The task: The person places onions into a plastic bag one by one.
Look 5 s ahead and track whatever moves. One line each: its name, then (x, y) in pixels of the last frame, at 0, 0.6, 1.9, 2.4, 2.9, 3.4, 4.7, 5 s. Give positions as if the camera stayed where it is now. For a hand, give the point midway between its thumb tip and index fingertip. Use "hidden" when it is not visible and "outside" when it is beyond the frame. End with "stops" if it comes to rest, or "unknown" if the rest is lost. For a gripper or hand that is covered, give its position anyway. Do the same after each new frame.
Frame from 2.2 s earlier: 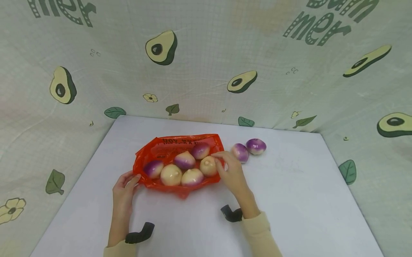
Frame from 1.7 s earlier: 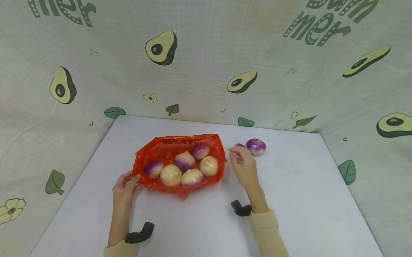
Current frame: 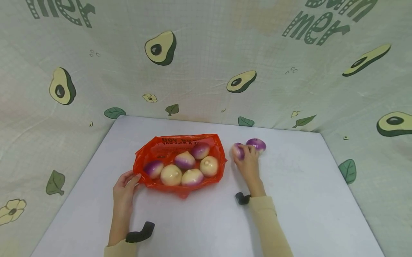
purple and cream onion: (239, 152) (238, 153) (233, 152) (210, 155) (189, 159) (175, 159) (165, 157) (166, 157)
right hand: (239, 152) (240, 154) (237, 155) (212, 158) (190, 161) (174, 160) (168, 156) (168, 156)

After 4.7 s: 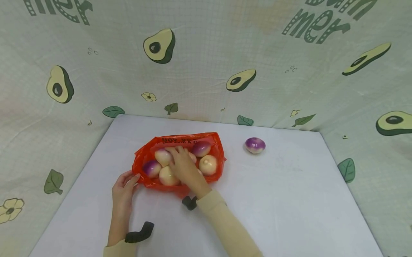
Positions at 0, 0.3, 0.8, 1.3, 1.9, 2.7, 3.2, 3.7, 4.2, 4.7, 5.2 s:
purple and cream onion: (164, 156) (165, 156) (166, 155) (171, 149) stops
right hand: (167, 155) (167, 155) (167, 155) (166, 159) (178, 154) (215, 142) (237, 140) (251, 141) (256, 142) (255, 144) (255, 146)

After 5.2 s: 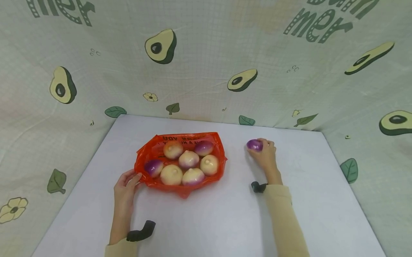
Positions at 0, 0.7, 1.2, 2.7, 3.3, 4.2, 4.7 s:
purple onion: (256, 146) (255, 157) (254, 165) (225, 165) (197, 159) (184, 146) (179, 144)
right hand: (257, 146) (257, 156) (255, 166) (226, 168) (195, 162) (182, 145) (178, 142)

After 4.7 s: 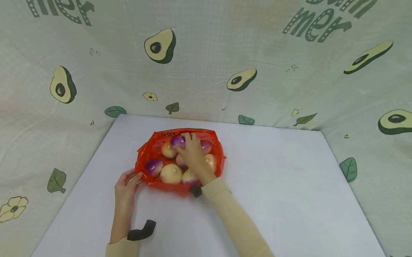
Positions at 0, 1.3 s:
purple onion: (179, 143) (170, 149)
right hand: (178, 141) (169, 149)

